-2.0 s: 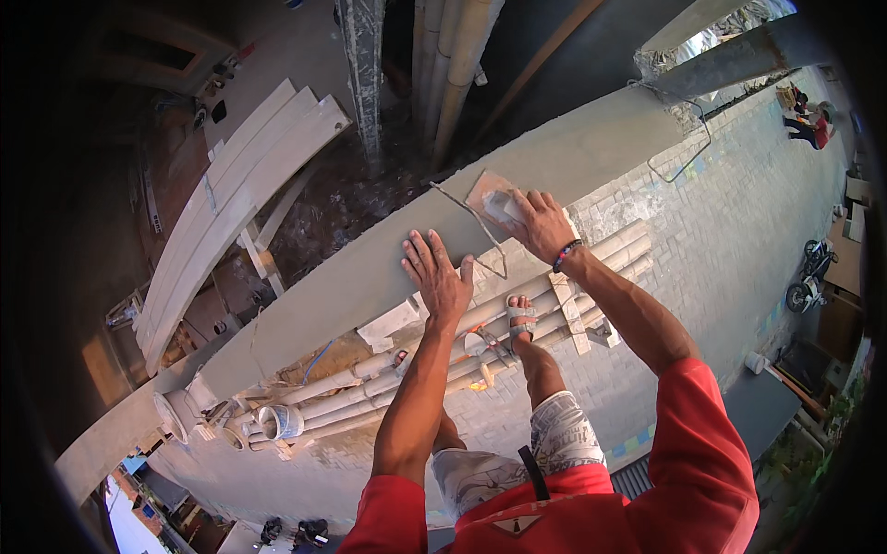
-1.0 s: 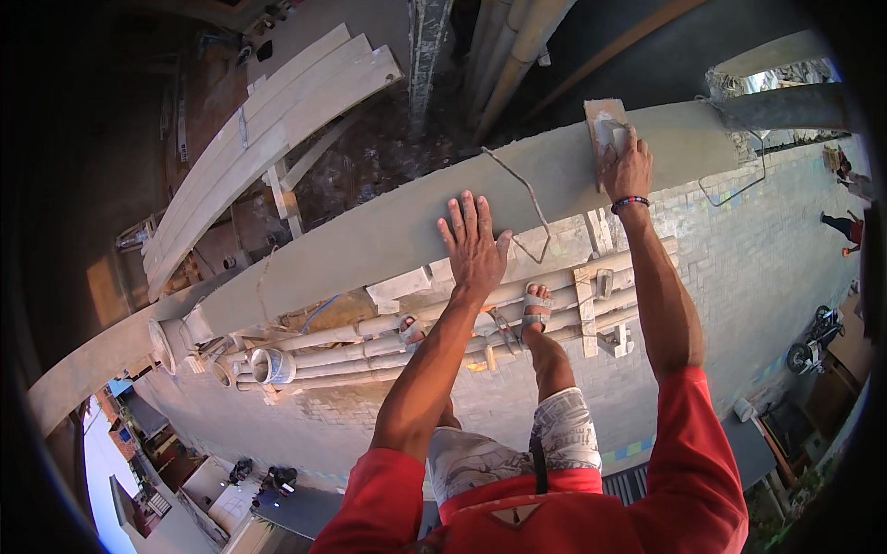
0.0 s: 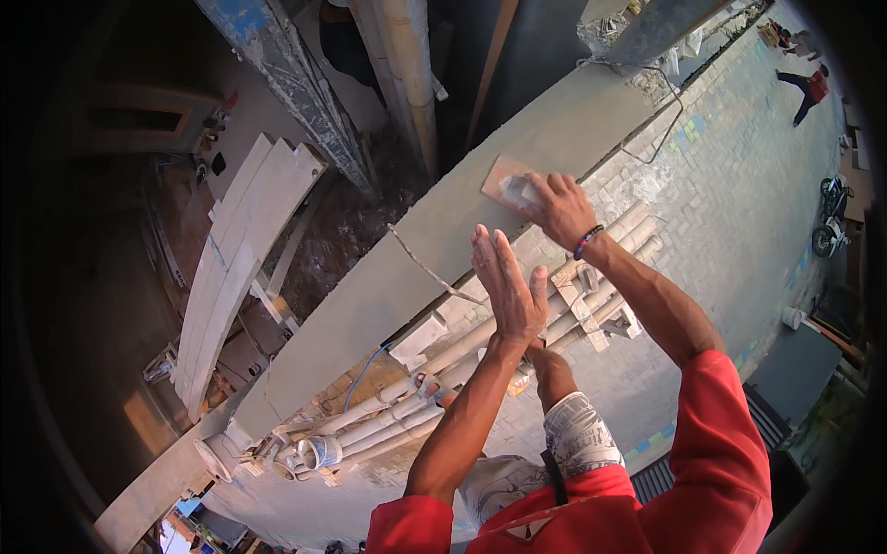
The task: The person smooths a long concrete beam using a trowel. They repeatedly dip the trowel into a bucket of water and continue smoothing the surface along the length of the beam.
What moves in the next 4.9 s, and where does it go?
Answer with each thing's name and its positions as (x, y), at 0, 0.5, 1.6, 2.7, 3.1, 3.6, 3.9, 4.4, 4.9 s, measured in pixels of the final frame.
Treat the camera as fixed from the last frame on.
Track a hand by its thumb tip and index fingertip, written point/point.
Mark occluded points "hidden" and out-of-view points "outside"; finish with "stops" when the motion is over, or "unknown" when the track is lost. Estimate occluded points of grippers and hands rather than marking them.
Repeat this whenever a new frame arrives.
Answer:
rectangular wooden float trowel: (516, 188) (601, 109) (595, 109) (589, 113) (572, 125) (585, 147) (569, 145) (579, 127) (591, 130)
left hand: (539, 266)/(493, 232) (515, 163)/(480, 138) (511, 167)/(478, 142) (508, 166)/(477, 140) (499, 168)/(468, 144) unknown
right hand: (536, 204)/(534, 172) (605, 119)/(619, 97) (600, 132)/(611, 107) (594, 133)/(610, 113) (576, 156)/(589, 128) (588, 171)/(603, 149) (576, 174)/(589, 148) (579, 150)/(597, 126) (594, 145)/(609, 127)

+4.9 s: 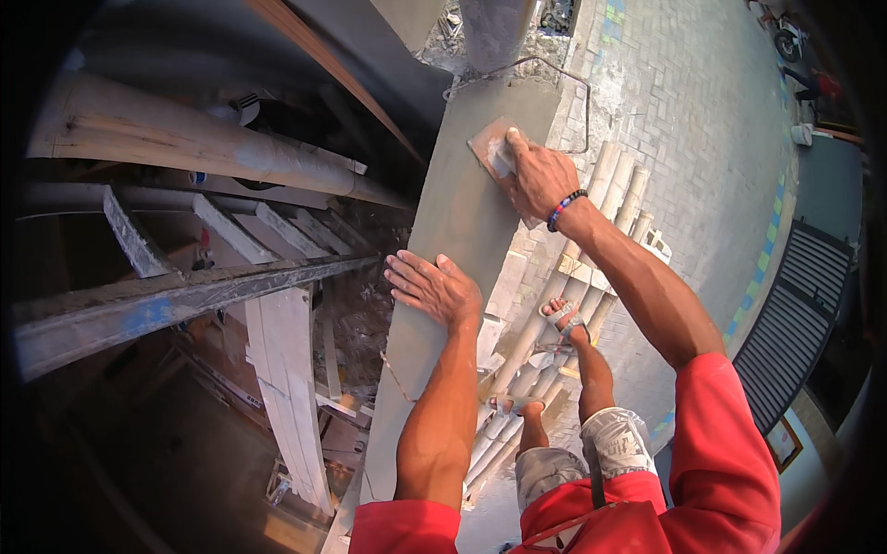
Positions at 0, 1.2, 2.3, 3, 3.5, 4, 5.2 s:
rectangular wooden float trowel: (502, 158) (524, 137) (521, 145) (472, 165) (477, 157) (509, 157) (690, 320)
right hand: (513, 175)/(518, 139) (527, 149)/(541, 114) (524, 160)/(527, 123) (491, 173)/(473, 138) (495, 165)/(483, 133) (518, 173)/(516, 137) (686, 326)/(671, 305)

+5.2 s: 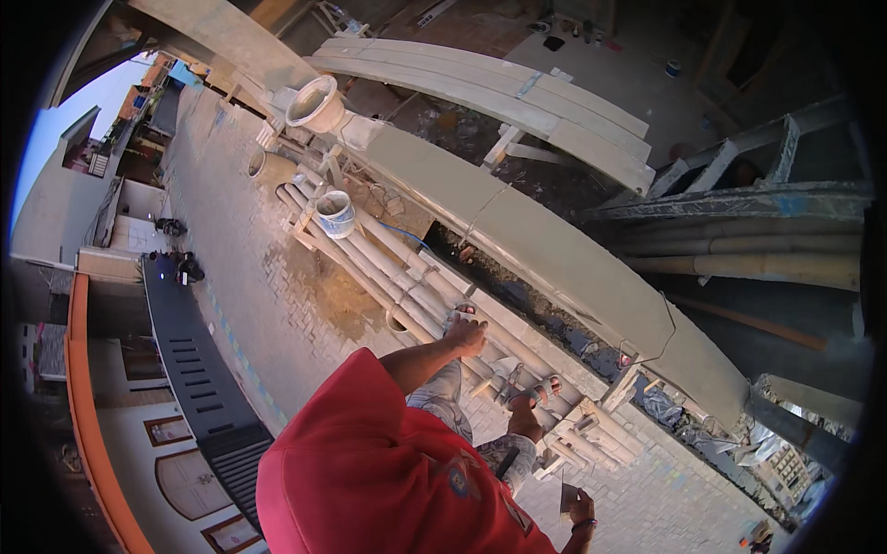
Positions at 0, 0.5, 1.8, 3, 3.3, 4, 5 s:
rectangular wooden float trowel: (571, 500) (587, 446) (594, 430) (554, 463) (549, 466) (537, 456) (588, 459)
left hand: (483, 343)/(482, 324) (395, 350)/(390, 348) (377, 332)/(380, 333) (402, 297)/(405, 298) (414, 300)/(416, 301) (418, 296)/(417, 294) (417, 348)/(421, 338)
right hand: (569, 498)/(581, 484) (593, 442)/(596, 436) (591, 426)/(602, 413) (557, 459)/(571, 459) (554, 462)/(568, 461) (542, 457)/(556, 458) (591, 453)/(602, 450)

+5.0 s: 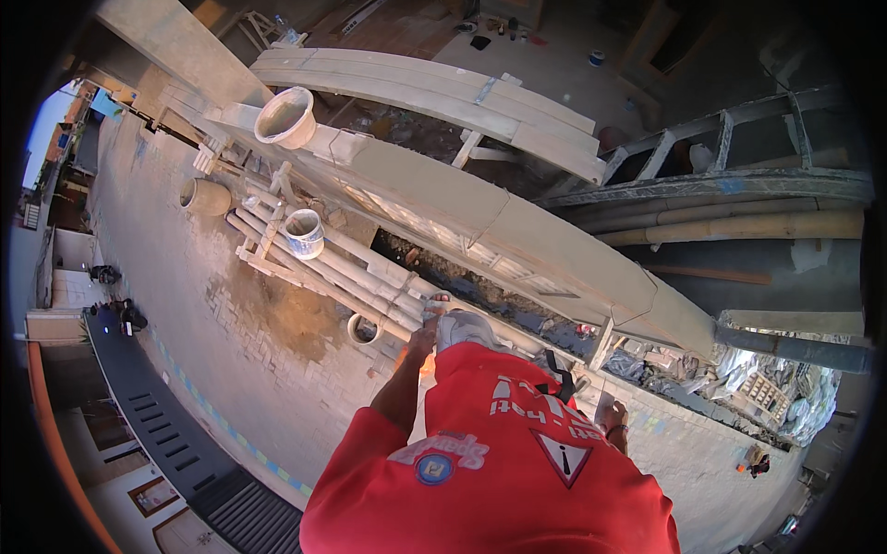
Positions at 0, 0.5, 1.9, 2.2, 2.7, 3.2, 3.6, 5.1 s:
rectangular wooden float trowel: (604, 410) (594, 384) (529, 226) (536, 230) (616, 278) (595, 264) (616, 291) (581, 267)
left hand: (430, 350)/(431, 340) (402, 331)/(402, 332) (323, 329)/(323, 330) (332, 327)/(330, 328) (334, 315)/(332, 316) (342, 305)/(338, 306) (338, 317)/(336, 318) (483, 245)/(487, 223)
right hand: (606, 404)/(612, 400) (593, 379)/(602, 372) (522, 239)/(538, 237) (528, 244)/(544, 240) (609, 285)/(623, 289) (589, 275)/(605, 273) (612, 291)/(623, 297) (575, 276)/(588, 278)

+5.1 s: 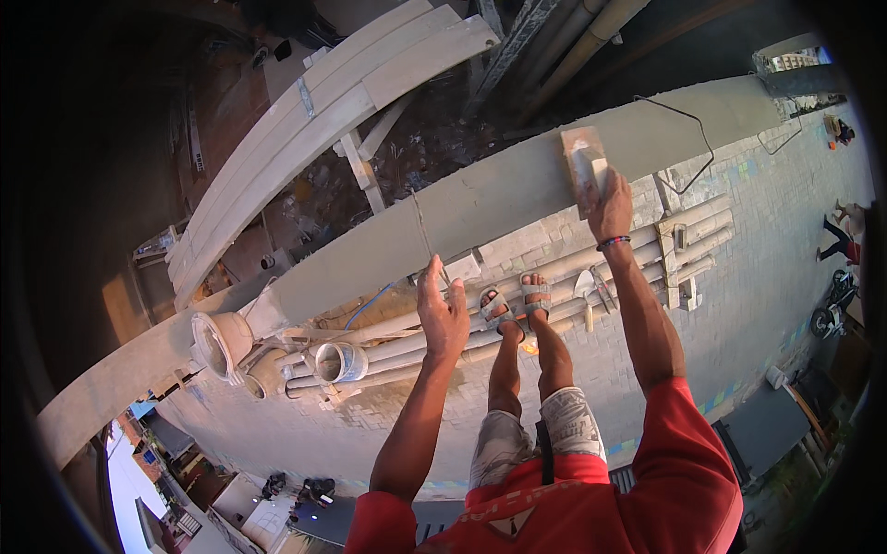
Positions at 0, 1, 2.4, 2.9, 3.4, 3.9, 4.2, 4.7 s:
rectangular wooden float trowel: (586, 166) (592, 142) (447, 203) (589, 144) (611, 147) (652, 150) (530, 185) (515, 258)
bent metal wire clamp: (425, 238) (409, 232) (401, 234) (406, 235) (407, 235) (433, 231) (427, 240) (429, 244)
left hand: (461, 284)/(438, 259) (430, 260)/(421, 238) (422, 263)/(410, 247) (428, 264)/(414, 245) (434, 268)/(420, 248) (463, 267)/(443, 245) (453, 278)/(428, 255) (480, 274)/(484, 264)
right hand: (590, 186)/(607, 171) (589, 159)/(606, 142) (456, 229)/(462, 199) (579, 165)/(598, 143) (613, 160)/(629, 142) (637, 156)/(653, 153) (539, 210)/(551, 181) (537, 289)/(547, 250)

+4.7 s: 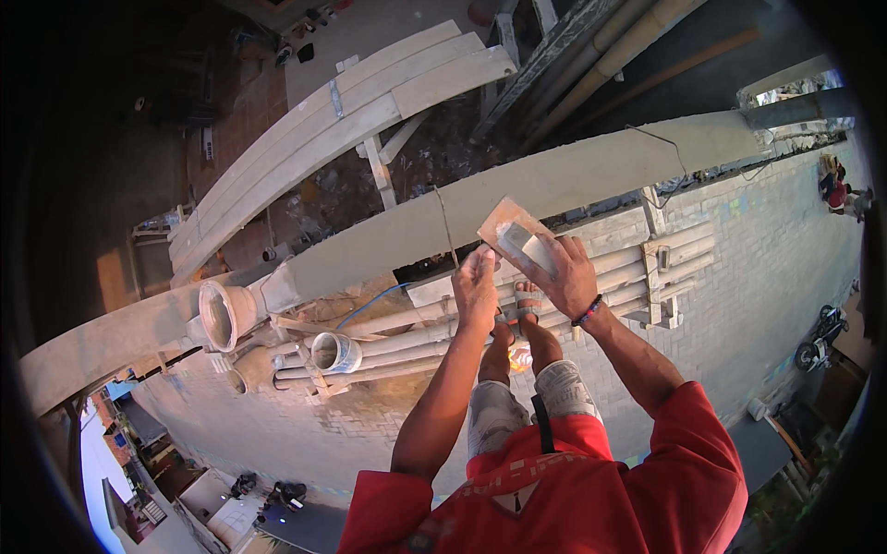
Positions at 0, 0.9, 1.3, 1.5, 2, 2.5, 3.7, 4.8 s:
rectangular wooden float trowel: (518, 241) (554, 277) (629, 183) (643, 171) (525, 206) (504, 197) (539, 296) (246, 368)
wide white mortar bucket: (226, 313) (226, 313) (226, 313) (226, 313) (226, 313) (226, 313) (226, 313) (209, 394)
left hand: (489, 252)/(491, 248) (513, 329)/(511, 333) (436, 379)/(429, 369) (419, 415)/(414, 411) (422, 399)/(423, 394) (428, 428)/(428, 424) (291, 362)/(293, 367) (199, 389)/(193, 378)
right hand: (534, 267)/(544, 236) (568, 298)/(584, 274) (628, 194)/(643, 188) (642, 179)/(654, 177) (539, 219)/(553, 199) (516, 214)/(528, 194) (542, 297)/(554, 290) (248, 363)/(235, 348)

